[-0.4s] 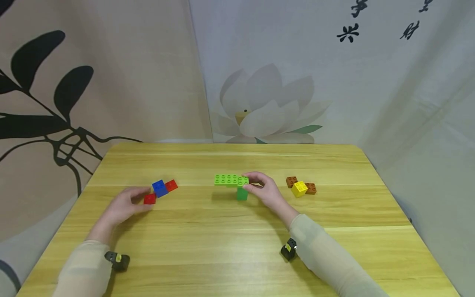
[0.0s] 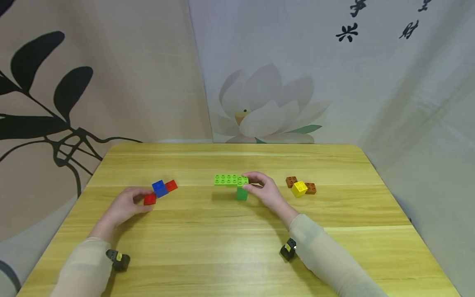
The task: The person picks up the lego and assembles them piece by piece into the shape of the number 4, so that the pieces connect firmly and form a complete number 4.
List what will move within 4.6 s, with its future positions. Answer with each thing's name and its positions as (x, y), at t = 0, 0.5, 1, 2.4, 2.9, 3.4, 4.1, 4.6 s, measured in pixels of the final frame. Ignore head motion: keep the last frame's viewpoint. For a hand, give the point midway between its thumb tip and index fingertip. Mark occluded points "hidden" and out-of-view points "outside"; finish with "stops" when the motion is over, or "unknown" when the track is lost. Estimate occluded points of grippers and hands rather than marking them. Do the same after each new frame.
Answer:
flat red square lego piece: (150, 199) (150, 201) (174, 200) (220, 187) stops
left hand: (149, 200) (150, 203) (172, 200) (217, 184) (218, 181) stops

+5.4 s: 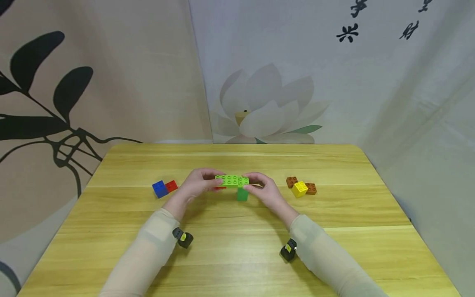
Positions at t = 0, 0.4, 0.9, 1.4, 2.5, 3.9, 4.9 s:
blue lego brick: (160, 189) (160, 189) (160, 189) hidden (139, 182) stops
left hand: (219, 179) (219, 178) (200, 178) (174, 179) (166, 183) (169, 184) (175, 189)

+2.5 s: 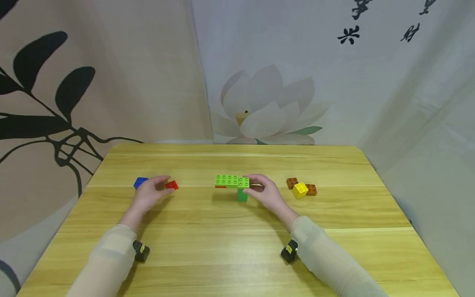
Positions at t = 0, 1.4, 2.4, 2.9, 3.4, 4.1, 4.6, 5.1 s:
flat red square lego piece: (172, 186) (173, 185) (177, 190) (188, 184) (204, 171) (233, 171) (242, 174) (244, 178)
left hand: (167, 183) (169, 184) (175, 189) (186, 184) (201, 171) (230, 171) (239, 175) (242, 178)

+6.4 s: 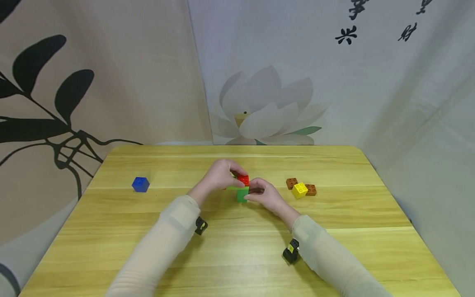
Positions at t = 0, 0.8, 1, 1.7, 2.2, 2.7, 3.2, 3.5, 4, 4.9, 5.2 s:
left hand: (241, 181) (241, 181) (241, 181) (241, 182) (241, 183) (241, 182) (219, 170) (187, 167) (141, 166) (137, 180) (138, 180)

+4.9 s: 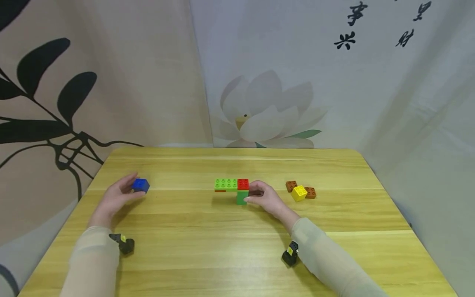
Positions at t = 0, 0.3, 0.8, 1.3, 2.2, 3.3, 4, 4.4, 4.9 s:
blue lego brick: (140, 186) (141, 186) (144, 188) (151, 190) (187, 179) (234, 172) (242, 177) stops
left hand: (137, 182) (138, 182) (140, 186) (147, 189) (182, 177) (230, 172) (237, 175) stops

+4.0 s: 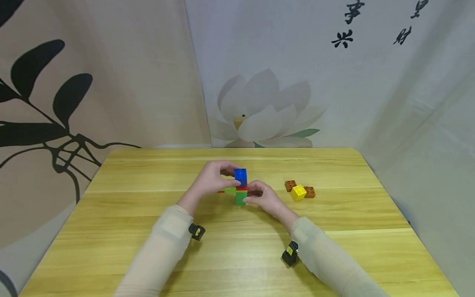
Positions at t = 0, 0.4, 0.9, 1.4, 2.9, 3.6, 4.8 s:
left hand: (236, 176) (236, 176) (238, 177) (238, 178) (238, 179) (237, 179) (226, 169)

